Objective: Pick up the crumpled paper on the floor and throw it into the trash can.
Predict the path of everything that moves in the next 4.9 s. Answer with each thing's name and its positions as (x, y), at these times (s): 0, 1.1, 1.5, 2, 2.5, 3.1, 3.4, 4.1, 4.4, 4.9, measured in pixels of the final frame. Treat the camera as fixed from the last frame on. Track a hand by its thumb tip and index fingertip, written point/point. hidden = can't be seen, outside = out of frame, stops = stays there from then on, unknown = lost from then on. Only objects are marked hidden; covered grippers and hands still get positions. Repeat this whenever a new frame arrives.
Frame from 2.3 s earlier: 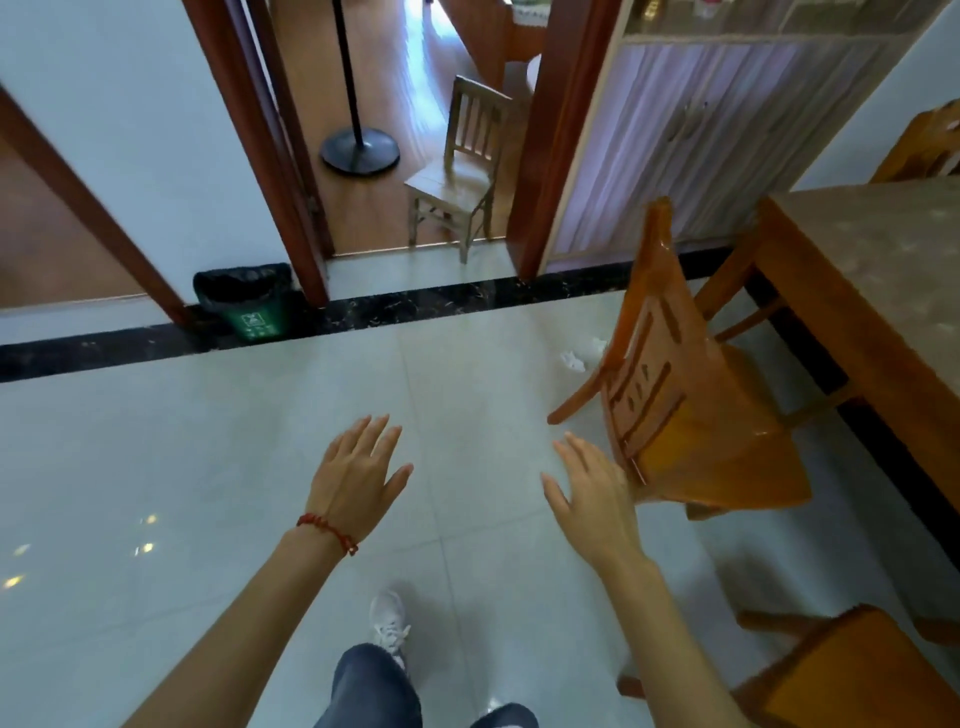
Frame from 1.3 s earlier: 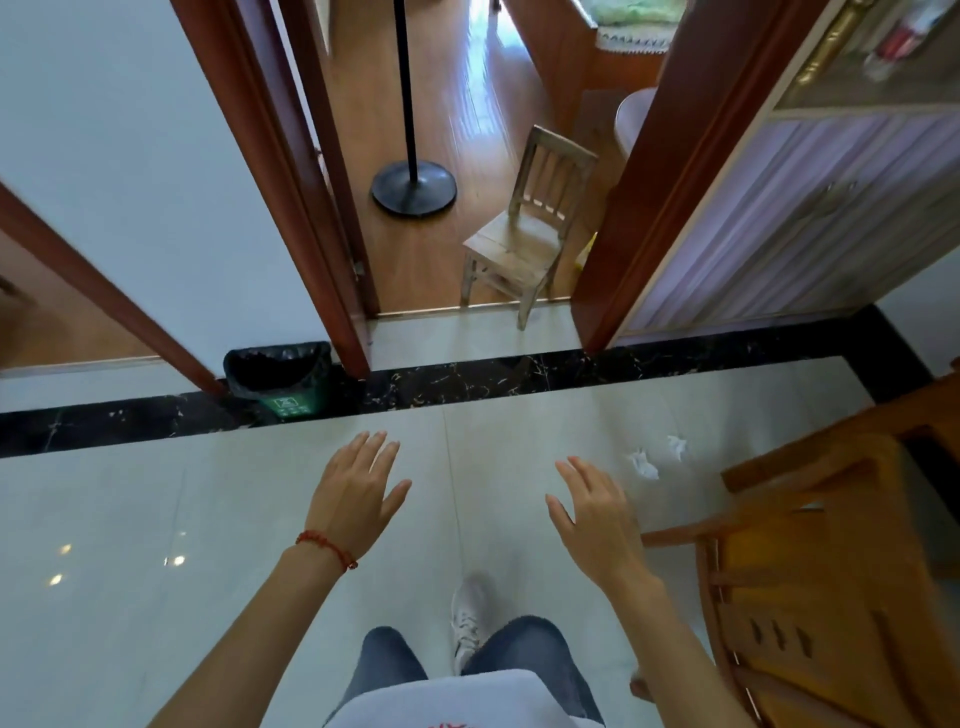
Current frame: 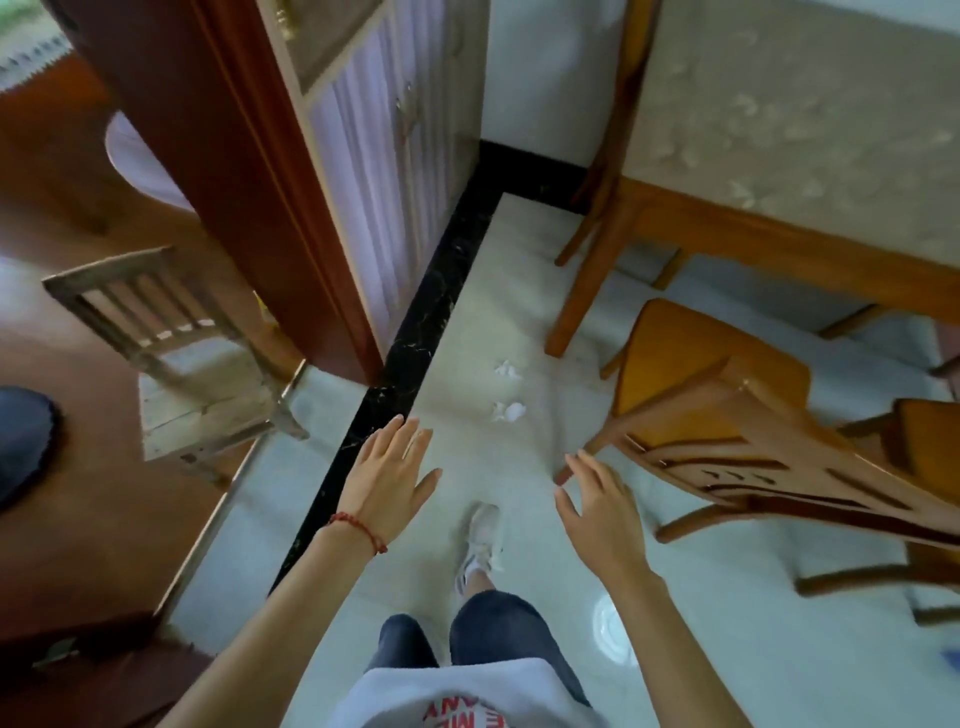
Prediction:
small crumpled white paper: (507, 369) (507, 369) (507, 369) (507, 369) (507, 369) (510, 373) (499, 375) stops
larger crumpled white paper: (509, 411) (509, 411) (509, 411) (509, 411) (509, 411) (509, 411) (509, 411) (507, 407) (515, 397) (522, 382)
left hand: (437, 472)/(418, 449) (484, 266)/(474, 267) (500, 285)/(485, 297) (496, 349)/(491, 345) (502, 363)/(501, 351) (507, 380)/(507, 368) (498, 374)/(499, 368) (488, 375)/(483, 373) stops
right hand: (554, 485)/(567, 455) (543, 303)/(551, 310) (535, 326)/(545, 327) (527, 374)/(535, 374) (522, 391)/(528, 387) (521, 396)/(528, 389) (514, 396)/(521, 390) (507, 407)/(511, 398) (513, 396)/(518, 390) (519, 379)/(523, 376)

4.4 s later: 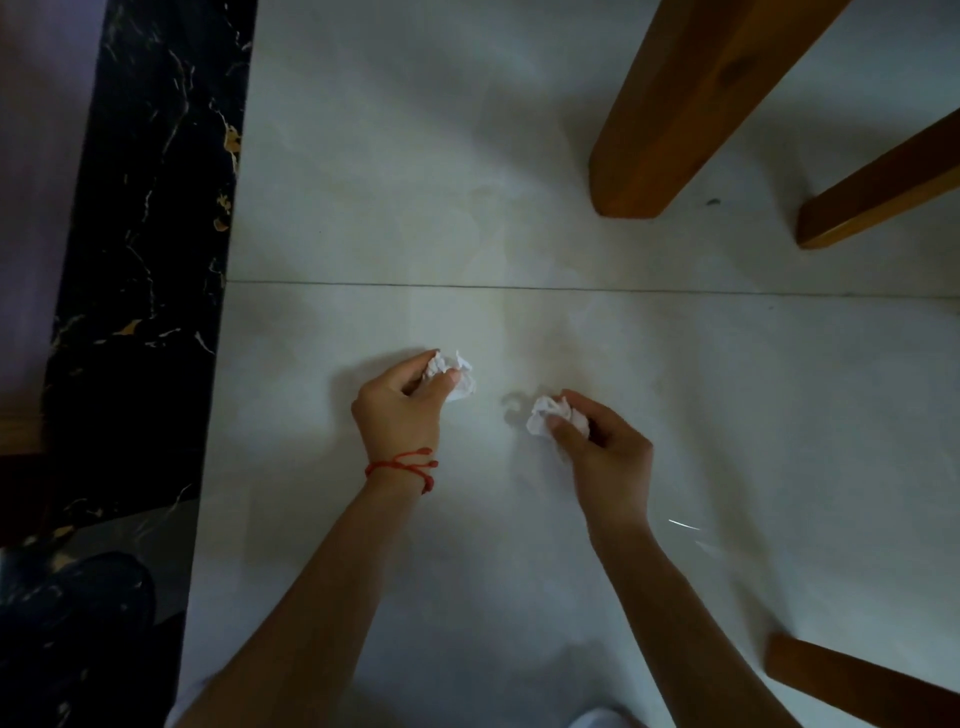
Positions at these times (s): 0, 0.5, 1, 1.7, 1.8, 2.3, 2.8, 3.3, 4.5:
small crumpled white paper: (451, 374) (446, 391) (178, 296) hidden hidden hidden hidden hidden hidden
larger crumpled white paper: (555, 417) (596, 389) (821, 271) hidden hidden hidden hidden hidden hidden
left hand: (451, 368)/(436, 353) (440, 380)/(427, 361) (214, 252)/(236, 214) unknown
right hand: (548, 416)/(561, 389) (579, 381)/(590, 355) (736, 242)/(733, 188) unknown

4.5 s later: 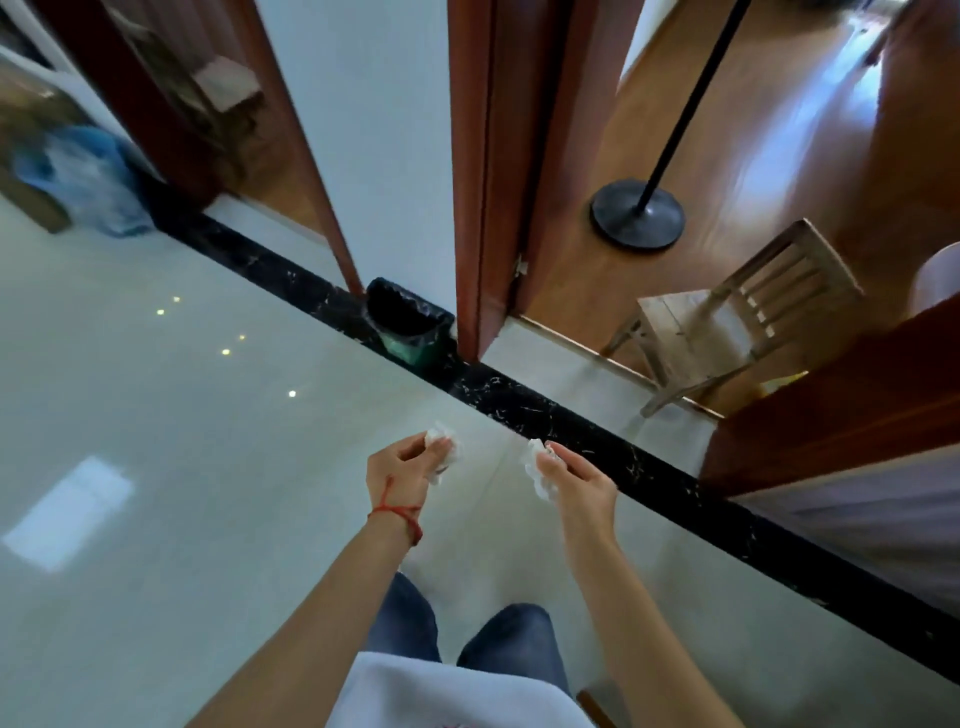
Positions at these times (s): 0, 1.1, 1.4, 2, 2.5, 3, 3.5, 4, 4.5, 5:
small crumpled white paper: (439, 450) (220, 312) (226, 245) (291, 220) (332, 258) (367, 267) (379, 268) hidden hidden hidden
larger crumpled white paper: (540, 467) (328, 332) (334, 284) (359, 275) (388, 305) (401, 319) (404, 316) (402, 296) (373, 290) (373, 290)
left hand: (449, 437)/(441, 433) (217, 299)/(221, 304) (227, 230)/(226, 233) (292, 208)/(294, 211) (336, 250)/(336, 249) (371, 264)/(368, 266) (366, 262)/(365, 259) (347, 273)/(351, 265) (344, 268)/(347, 259) (330, 218)/(335, 223)
right hand: (539, 455)/(542, 443) (292, 306)/(302, 303) (302, 250)/(315, 251) (339, 236)/(352, 242) (376, 275)/(380, 273) (392, 291)/(397, 287) (395, 288)/(402, 286) (396, 272)/(406, 277) (388, 271)/(404, 274) (372, 238)/(395, 245)

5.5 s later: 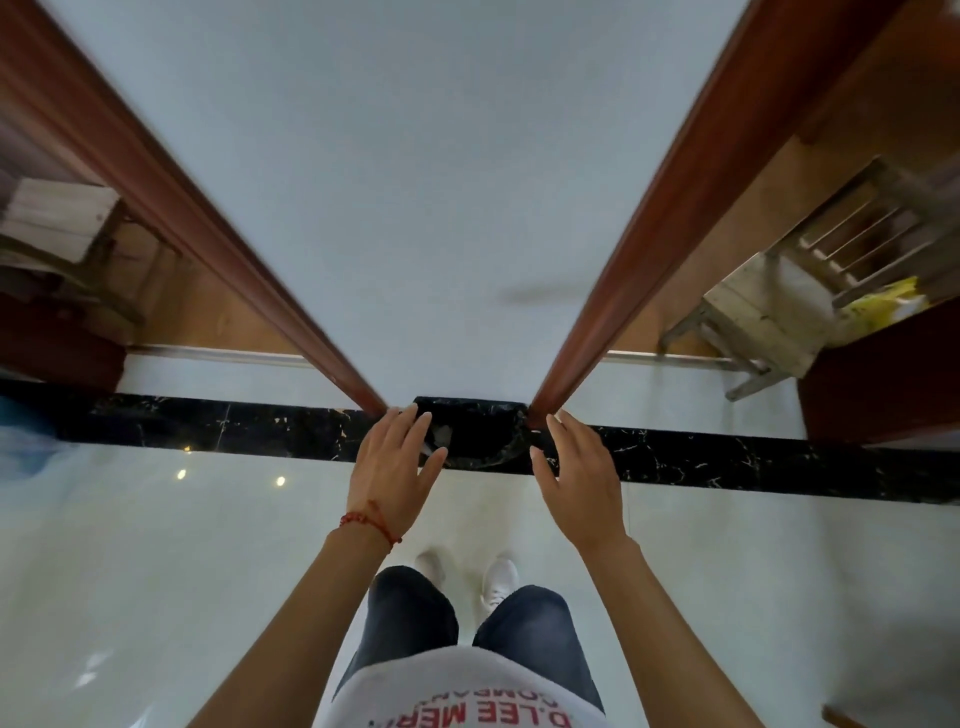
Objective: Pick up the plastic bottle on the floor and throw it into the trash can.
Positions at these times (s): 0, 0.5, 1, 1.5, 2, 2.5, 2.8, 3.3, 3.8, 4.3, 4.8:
left hand: (443, 446)/(423, 424) (518, 422)/(503, 388) (604, 494)/(574, 467) outside outside outside outside unknown
right hand: (536, 447)/(549, 425) (604, 463)/(619, 450) (648, 616)/(690, 616) outside outside outside outside unknown

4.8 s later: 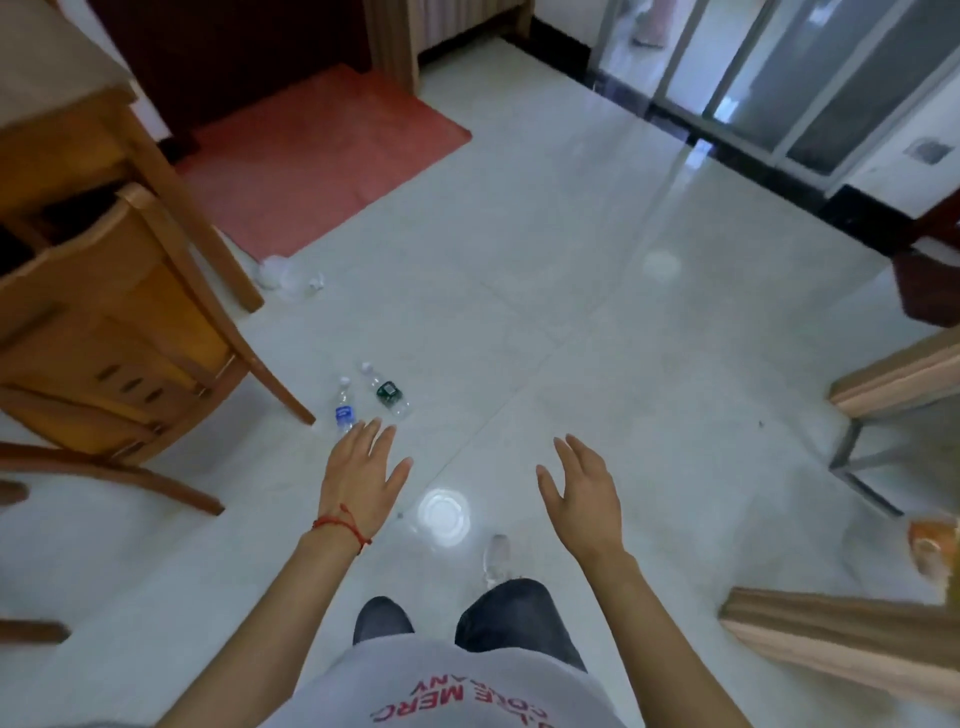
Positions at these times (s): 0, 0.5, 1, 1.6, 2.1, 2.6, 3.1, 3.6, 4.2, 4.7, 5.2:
clear plastic bottle with blue label: (345, 413) (345, 413) (345, 413) (345, 413) (345, 413) (345, 413) (347, 410) (351, 410) (353, 407) (356, 394) (354, 359)
clear plastic bottle with green label: (389, 393) (389, 393) (389, 393) (389, 393) (389, 393) (389, 393) (389, 393) (387, 391) (389, 387) (398, 366) (403, 341)
left hand: (409, 457)/(384, 438) (360, 409)/(328, 408) (307, 319)/(286, 321) (340, 327)/(321, 325) (346, 362)/(331, 363) (349, 394)/(336, 394) (356, 404)/(336, 407) (356, 406)/(354, 412) (358, 405)/(356, 408) (359, 391)/(356, 393) (358, 355)/(358, 357)
right hand: (542, 468)/(559, 442) (472, 369)/(476, 346) (406, 297)/(411, 281) (401, 296)/(403, 286) (402, 334)/(403, 324) (403, 365)/(401, 354) (389, 379)/(385, 368) (380, 383)/(386, 373) (380, 387)/(385, 386) (389, 364)/(393, 363) (392, 333)/(400, 330)

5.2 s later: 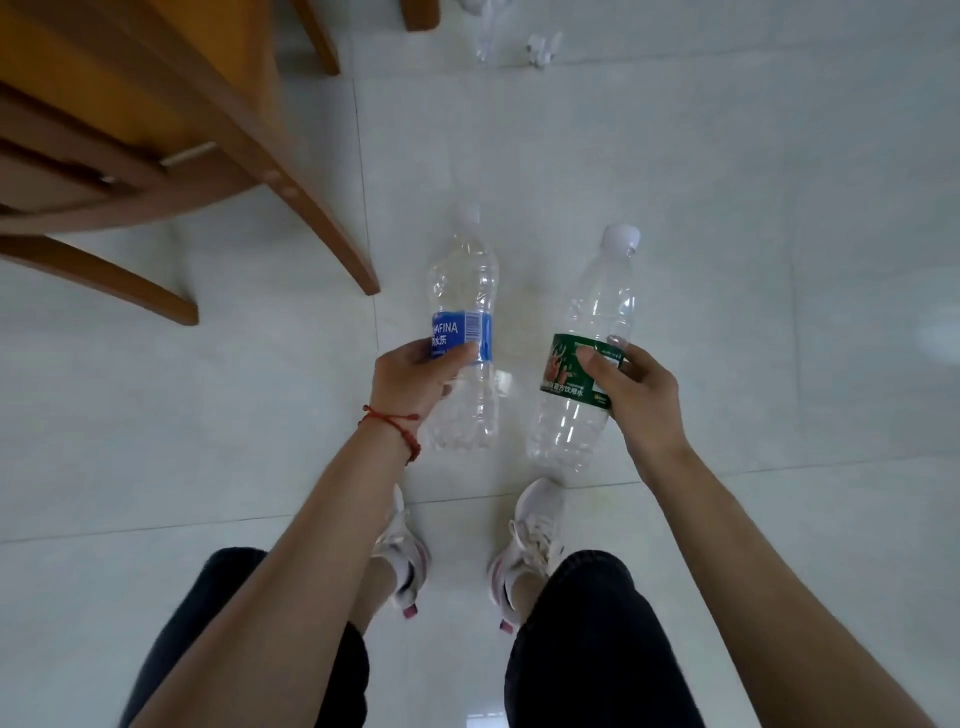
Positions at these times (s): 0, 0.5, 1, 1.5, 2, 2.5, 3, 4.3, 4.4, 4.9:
clear plastic bottle with green label: (585, 362) (865, 382) hidden hidden hidden hidden hidden hidden hidden hidden
left hand: (473, 341)/(469, 347) (477, 360)/(453, 378) unknown
right hand: (580, 350)/(601, 336) (906, 362)/(859, 320) unknown

